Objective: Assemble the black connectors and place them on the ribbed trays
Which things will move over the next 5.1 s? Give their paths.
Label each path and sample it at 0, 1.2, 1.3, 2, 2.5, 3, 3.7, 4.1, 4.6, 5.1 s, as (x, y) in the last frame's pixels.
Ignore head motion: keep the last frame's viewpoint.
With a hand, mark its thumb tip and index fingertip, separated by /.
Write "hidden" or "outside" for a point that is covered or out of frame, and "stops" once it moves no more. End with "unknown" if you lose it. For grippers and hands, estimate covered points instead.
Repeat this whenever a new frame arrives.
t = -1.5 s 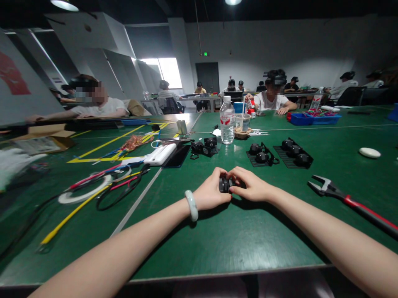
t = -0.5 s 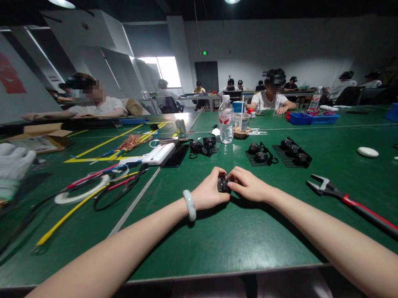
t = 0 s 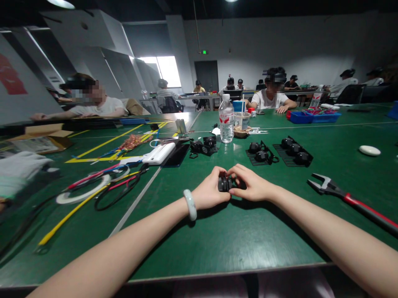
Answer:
right hand: (232, 195)/(228, 180) (229, 186)/(230, 185) (229, 186)/(230, 186) (230, 185)/(230, 183) (232, 193)/(229, 179) (231, 193)/(228, 180) (230, 184)/(229, 183) (232, 188)/(229, 178) (232, 194)/(228, 180) (232, 193)/(228, 180)

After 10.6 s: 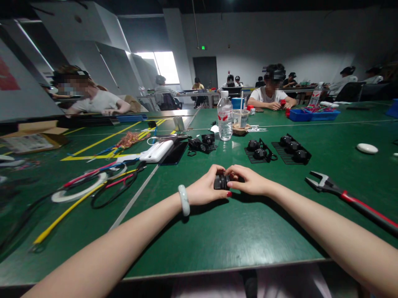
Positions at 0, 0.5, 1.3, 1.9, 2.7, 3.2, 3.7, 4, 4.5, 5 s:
right hand: (229, 187)/(227, 180) (229, 186)/(227, 179) (229, 186)/(227, 179) (229, 184)/(228, 181) (231, 195)/(227, 178) (230, 191)/(228, 179) (229, 185)/(227, 180) (229, 185)/(229, 181) (231, 196)/(227, 177) (230, 192)/(227, 179)

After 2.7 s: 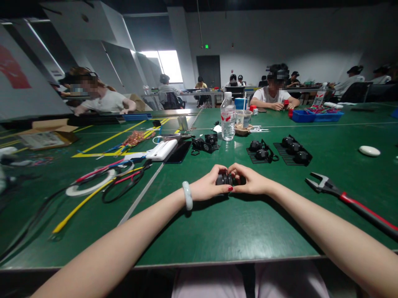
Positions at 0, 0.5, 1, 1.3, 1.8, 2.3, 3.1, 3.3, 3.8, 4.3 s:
right hand: (233, 193)/(229, 177) (231, 190)/(230, 178) (231, 184)/(229, 179) (231, 184)/(230, 179) (232, 194)/(229, 176) (231, 190)/(229, 178) (231, 187)/(231, 179) (232, 192)/(230, 176) stops

